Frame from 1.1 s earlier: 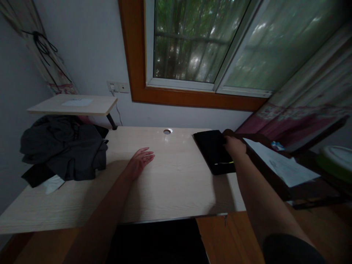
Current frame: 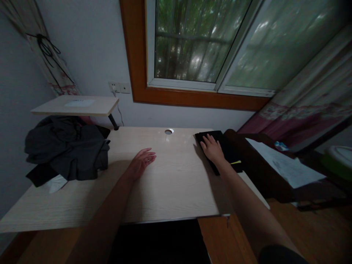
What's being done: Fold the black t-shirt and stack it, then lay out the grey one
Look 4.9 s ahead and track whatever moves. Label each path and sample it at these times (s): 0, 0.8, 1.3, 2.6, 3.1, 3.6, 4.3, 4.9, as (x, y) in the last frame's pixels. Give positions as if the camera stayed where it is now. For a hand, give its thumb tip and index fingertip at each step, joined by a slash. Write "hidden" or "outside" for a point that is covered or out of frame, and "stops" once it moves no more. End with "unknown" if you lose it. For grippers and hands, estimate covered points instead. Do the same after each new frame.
grey printed t-shirt: (69, 147) (69, 147) (69, 147) (76, 154) (107, 160) (141, 168) (176, 168) (174, 169)
right hand: (203, 143)/(204, 137) (182, 156)/(181, 150) (184, 156)/(182, 153) (184, 156)/(181, 153) (175, 165)/(171, 156) (172, 171)/(167, 169) (197, 153)/(195, 150) (186, 161)/(183, 154)

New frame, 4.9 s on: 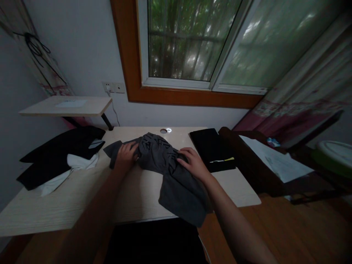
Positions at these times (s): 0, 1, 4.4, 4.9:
grey printed t-shirt: (168, 167) (154, 168) (138, 165) (136, 167)
left hand: (137, 154)/(139, 145) (127, 149)/(127, 153) unknown
right hand: (180, 159)/(177, 153) (189, 170)/(179, 167) (154, 189)/(147, 170) (165, 176)/(159, 165)

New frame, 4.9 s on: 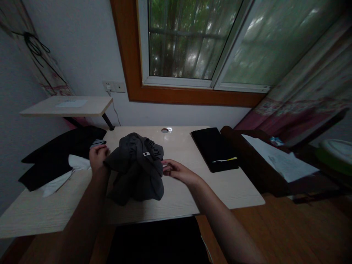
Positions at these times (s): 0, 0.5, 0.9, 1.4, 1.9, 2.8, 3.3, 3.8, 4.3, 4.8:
grey printed t-shirt: (137, 167) (137, 163) (134, 161) (136, 158) (147, 154) (153, 155) (152, 161) (156, 164) (149, 170) (150, 188)
left hand: (108, 148)/(108, 146) (135, 189)/(131, 166) (136, 187)/(132, 169) (129, 186)/(136, 165) (132, 168)/(139, 153) (133, 157)/(138, 150) (140, 161)/(140, 161) (135, 154)/(138, 157) (119, 148)/(119, 144) (119, 147)/(119, 146)

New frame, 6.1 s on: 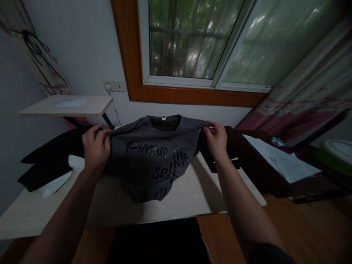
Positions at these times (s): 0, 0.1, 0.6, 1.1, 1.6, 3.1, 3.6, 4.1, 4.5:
grey printed t-shirt: (154, 156) (151, 161) (150, 162) (149, 160) (148, 146) (153, 155) (146, 176) (148, 177) (150, 178)
left hand: (111, 139)/(112, 132) (113, 141)/(115, 133) (117, 172)/(126, 166) (119, 173)/(129, 168) (121, 147)/(121, 144) unknown
right hand: (205, 128)/(205, 123) (196, 132)/(198, 122) (184, 178)/(178, 163) (175, 164)/(170, 161) (180, 141)/(181, 135) (203, 135)/(203, 135) (187, 150)/(188, 152) (186, 177)/(180, 158) (180, 169)/(180, 161)

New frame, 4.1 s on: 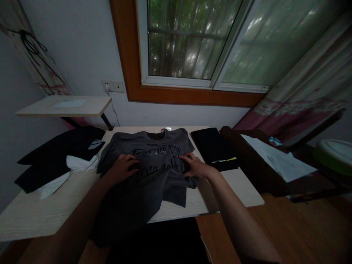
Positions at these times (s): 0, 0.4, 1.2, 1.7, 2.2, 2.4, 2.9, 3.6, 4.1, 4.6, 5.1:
grey printed t-shirt: (147, 177) (149, 178) (147, 186) (147, 187) (149, 187) (152, 185) (152, 186) (153, 185) stops
left hand: (136, 169)/(139, 163) (133, 169)/(132, 167) (126, 178)/(119, 184) (121, 164)/(117, 167) (131, 160)/(131, 156) (130, 159)/(129, 154) (126, 155)/(127, 150) (123, 154)/(121, 148) (124, 152)/(120, 146) stops
right hand: (185, 177)/(179, 158) (179, 169)/(179, 161) (182, 176)/(180, 177) (191, 156)/(192, 152) (192, 150)/(189, 144) (210, 141)/(207, 135) (203, 146)/(201, 138) (204, 145)/(208, 147) (208, 140)/(210, 140) (215, 150)/(219, 150) (217, 137)/(219, 133)

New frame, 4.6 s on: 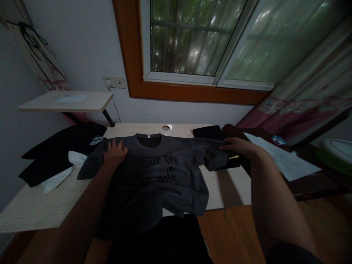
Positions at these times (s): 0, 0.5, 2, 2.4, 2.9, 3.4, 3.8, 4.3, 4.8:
grey printed t-shirt: (153, 180) (153, 179) (153, 176) (154, 174) (154, 175) (154, 175) (154, 171) stops
left hand: (125, 147)/(122, 141) (125, 147)/(122, 141) (135, 140)/(133, 134) (136, 138)/(133, 132) (133, 141)/(133, 140) (128, 143)/(125, 138) (129, 137)/(126, 132) (130, 136)/(127, 130) (131, 155)/(133, 150)
right hand: (219, 148)/(222, 148) (221, 135)/(222, 131) (171, 139)/(172, 133) (170, 136)/(172, 131) (177, 141)/(177, 137) (181, 142)/(182, 137) (180, 137)/(182, 132) (179, 135)/(181, 130) (182, 145)/(181, 140)

